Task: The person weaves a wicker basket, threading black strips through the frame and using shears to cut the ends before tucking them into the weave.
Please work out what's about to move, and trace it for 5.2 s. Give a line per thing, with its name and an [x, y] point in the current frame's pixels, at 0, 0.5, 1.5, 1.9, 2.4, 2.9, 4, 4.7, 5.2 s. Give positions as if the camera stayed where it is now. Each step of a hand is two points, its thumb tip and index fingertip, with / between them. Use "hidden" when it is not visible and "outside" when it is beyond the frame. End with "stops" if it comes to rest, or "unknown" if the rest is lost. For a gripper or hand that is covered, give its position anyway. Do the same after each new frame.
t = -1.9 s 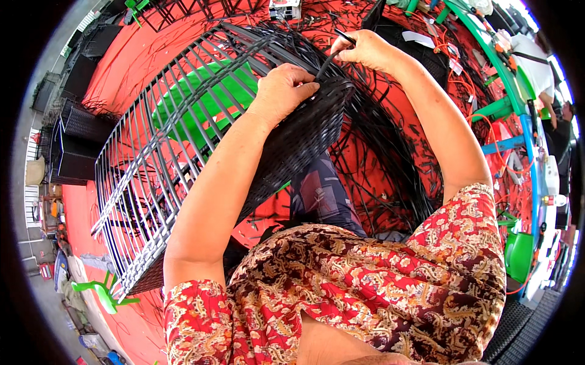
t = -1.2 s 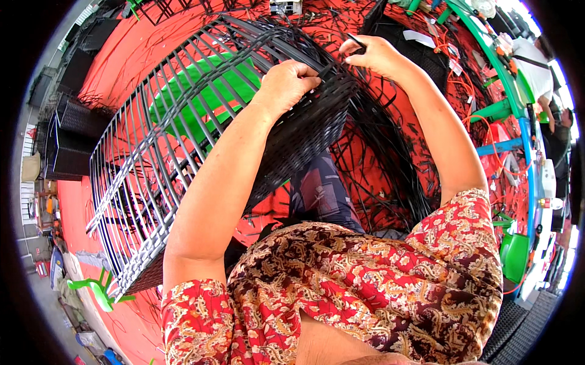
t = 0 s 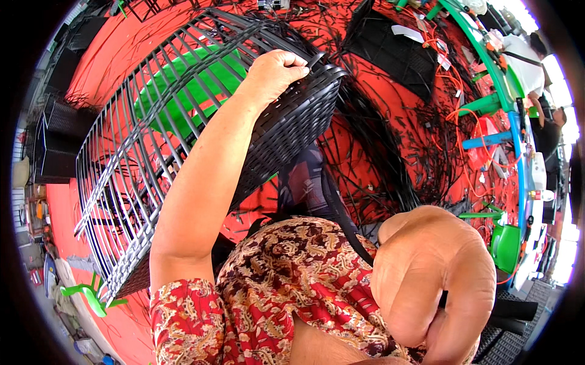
long black weaving strips: [352, 233] [322, 53] [436, 71] [284, 102] [220, 181] [180, 190] [276, 63] [282, 58] [260, 75]
left hand: [307, 72]/[307, 70] [308, 70]/[309, 68] [279, 41]/[282, 36] [247, 17]/[289, 34] [39, 106]/[58, 71] unknown
right hand: [459, 356]/outside [329, 58]/[320, 44] [495, 62]/[485, 48] [283, 190]/[265, 186] [290, 217]/[276, 210] [316, 208]/[306, 205] [301, 55]/[313, 48] [309, 53]/[318, 48] [288, 65]/[291, 58]

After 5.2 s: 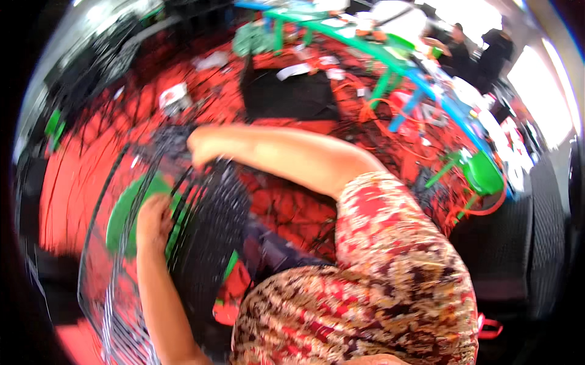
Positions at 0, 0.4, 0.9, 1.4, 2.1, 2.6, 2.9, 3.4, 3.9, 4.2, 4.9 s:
black wicker basket frame: [165, 242] [166, 260] [167, 258] [167, 242] [172, 226] [164, 254] stops
long black weaving strips: [183, 182] [194, 176] [192, 180] [196, 179] [187, 181] [203, 163] [186, 161] [198, 163] [195, 164] [198, 166] [210, 153]
left hand: [165, 197]/[167, 200] [182, 195]/[183, 196] [179, 201]/[174, 204] [176, 206]/[172, 215] [171, 192]/[173, 198] [195, 169]/[194, 172] [151, 172]/[156, 170] [180, 171]/[180, 173] [176, 173]/[175, 174] [182, 173]/[182, 177] [197, 161]/[196, 168]
right hand: [199, 165]/[200, 157] [208, 153]/[214, 149] [205, 154]/[213, 152] [201, 161]/[205, 162] [195, 166]/[200, 162] [206, 155]/[202, 152] [206, 152]/[204, 151] [208, 151]/[207, 148] [206, 152]/[207, 148] [208, 151]/[207, 148] [219, 140]/[223, 138]

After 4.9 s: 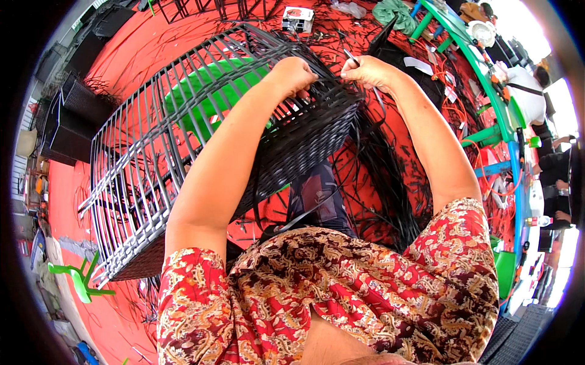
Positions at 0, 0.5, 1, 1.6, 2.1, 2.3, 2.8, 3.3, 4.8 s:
long black weaving strips: [331, 80] [392, 91] [412, 100] [378, 84] [360, 61] [359, 65] [352, 77] [389, 93] [341, 83]
left hand: [317, 79]/[310, 84] [324, 75]/[334, 75] [383, 68]/[387, 65] [275, 21]/[295, 20] [262, 41]/[272, 36] [259, 43]/[271, 36] [285, 53]/[294, 54] [300, 59]/[303, 67] [328, 93]/[326, 93]
right hand: [345, 75]/[349, 76] [465, 109]/[466, 109] [453, 112]/[454, 112] [470, 155]/[471, 154] [443, 120]/[443, 117] [367, 81]/[363, 82] [387, 78]/[389, 77] [458, 129]/[459, 128] [349, 85]/[340, 83]

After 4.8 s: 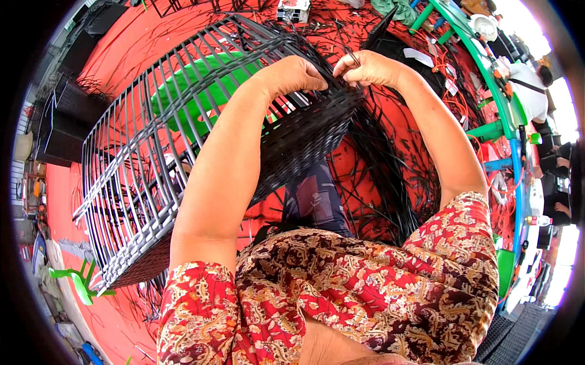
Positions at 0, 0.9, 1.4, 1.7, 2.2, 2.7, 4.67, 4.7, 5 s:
long black weaving strips: [338, 78] [351, 72] [352, 129] [315, 160] [311, 192] [320, 182] [282, 68] [281, 69] [288, 75]
left hand: [324, 88]/[323, 88] [330, 94]/[331, 90] [356, 153]/[332, 136] [320, 165]/[313, 180] [306, 192]/[301, 192] [316, 183]/[309, 190] [280, 78]/[279, 75] [278, 81]/[276, 76] [282, 88]/[278, 80]
right hand: [347, 80]/[338, 77] [367, 75]/[356, 67] [364, 121]/[362, 126] [323, 169]/[313, 165] [316, 196]/[313, 193] [327, 185]/[330, 182] [286, 68]/[298, 74] [287, 67]/[299, 74] [292, 73]/[303, 74]

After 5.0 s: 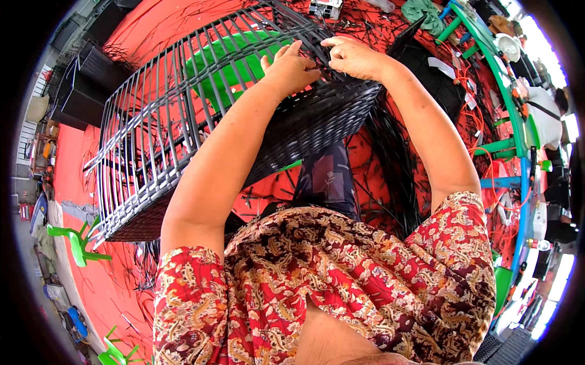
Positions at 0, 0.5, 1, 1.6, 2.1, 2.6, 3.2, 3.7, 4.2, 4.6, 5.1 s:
black wicker basket frame: [233, 117] [234, 115] [230, 112] [234, 112] [233, 109] [237, 111] [231, 110] stops
long black weaving strips: [324, 66] [316, 58] [301, 63] [302, 67] [281, 71] [284, 77] [267, 77] [267, 84] [267, 82] [263, 80] [235, 85]
left hand: [317, 76]/[314, 68] [317, 69]/[318, 66] [291, 75]/[288, 71] [303, 78]/[301, 75] [277, 79]/[273, 77] [282, 86]/[282, 81] [258, 87]/[254, 82] [263, 95]/[263, 89] [267, 94]/[264, 90] [260, 86]/[261, 84] [222, 98]/[219, 94]
right hand: [330, 64]/[339, 67] [320, 58]/[317, 55] [308, 60]/[313, 66] [305, 69]/[311, 72] [288, 68]/[299, 73] [286, 77]/[294, 77] [274, 73]/[284, 76] [272, 85]/[278, 84] [270, 83]/[279, 82] [265, 72]/[263, 67] [245, 82]/[256, 87]

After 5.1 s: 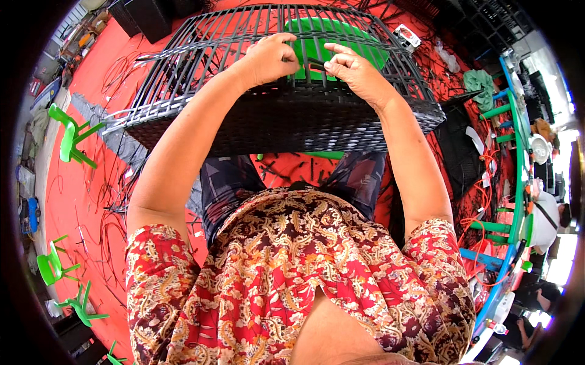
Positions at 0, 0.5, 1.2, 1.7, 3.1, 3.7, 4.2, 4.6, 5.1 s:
black wicker basket frame: [282, 87] [285, 88] [303, 101] [301, 101] [291, 103] [294, 100] [287, 99] [279, 99] [278, 102]
long black weaving strips: [314, 64] [332, 98] [341, 103] [325, 92] [323, 104] [310, 101] [310, 91] [283, 92] [288, 98]
left hand: [297, 68]/[295, 64] [315, 106]/[315, 103] [332, 111]/[336, 101] [323, 98]/[325, 97] [306, 108]/[308, 99] [303, 111]/[304, 98] [301, 97]/[301, 94] [275, 98]/[277, 94] [278, 102]/[282, 95]
right hand: [326, 66]/[330, 75] [346, 99]/[352, 109] [346, 108]/[353, 113] [330, 99]/[329, 94] [332, 102]/[342, 111] [316, 101]/[319, 99] [320, 89]/[324, 82] [291, 96]/[299, 98] [293, 104]/[302, 103]

